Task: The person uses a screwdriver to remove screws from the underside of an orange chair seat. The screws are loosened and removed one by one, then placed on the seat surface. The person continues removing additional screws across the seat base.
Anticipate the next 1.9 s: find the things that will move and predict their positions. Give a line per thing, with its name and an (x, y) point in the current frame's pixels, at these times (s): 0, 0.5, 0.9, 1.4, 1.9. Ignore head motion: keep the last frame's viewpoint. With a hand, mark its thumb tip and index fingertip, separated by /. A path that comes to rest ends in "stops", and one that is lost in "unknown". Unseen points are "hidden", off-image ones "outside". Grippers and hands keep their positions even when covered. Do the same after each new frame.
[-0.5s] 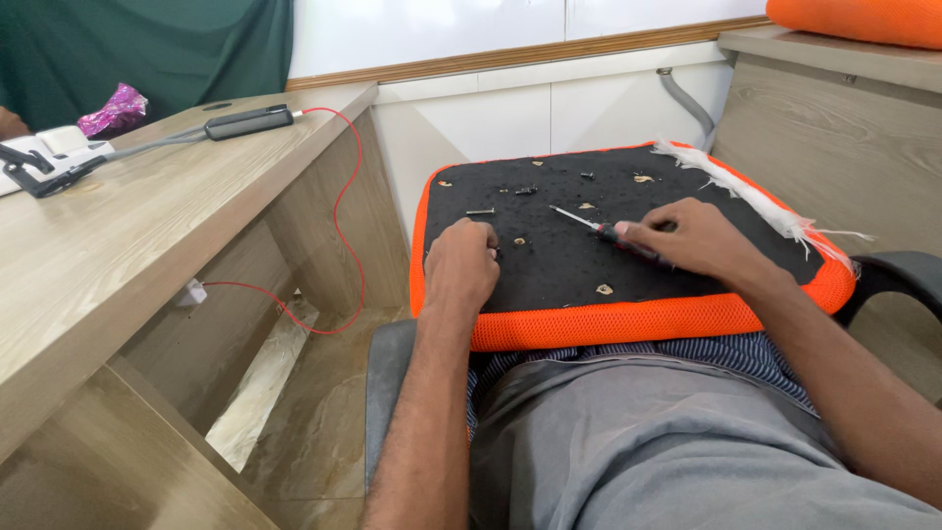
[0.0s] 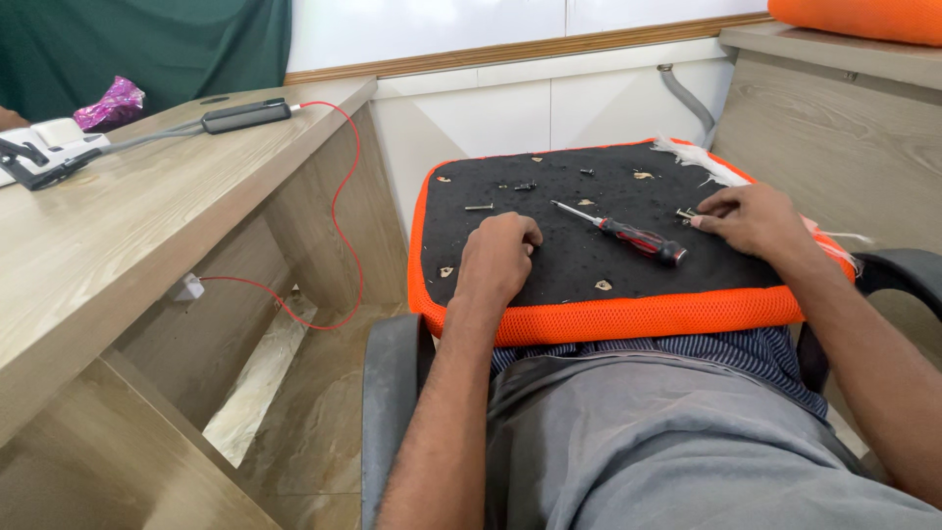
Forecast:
silver screw: (684, 215) (677, 217) (647, 199) (613, 179) (583, 161)
small dark screw: (516, 247) (537, 245) (533, 242) hidden hidden
left hand: (526, 245)/(535, 241) (531, 240)/(528, 235) (520, 222)/(504, 220) (520, 216)/(510, 217) (526, 217)/(516, 217)
right hand: (702, 223)/(708, 210) (685, 220)/(681, 209) (640, 215)/(636, 206) (582, 183)/(578, 158) (537, 193)/(532, 184)

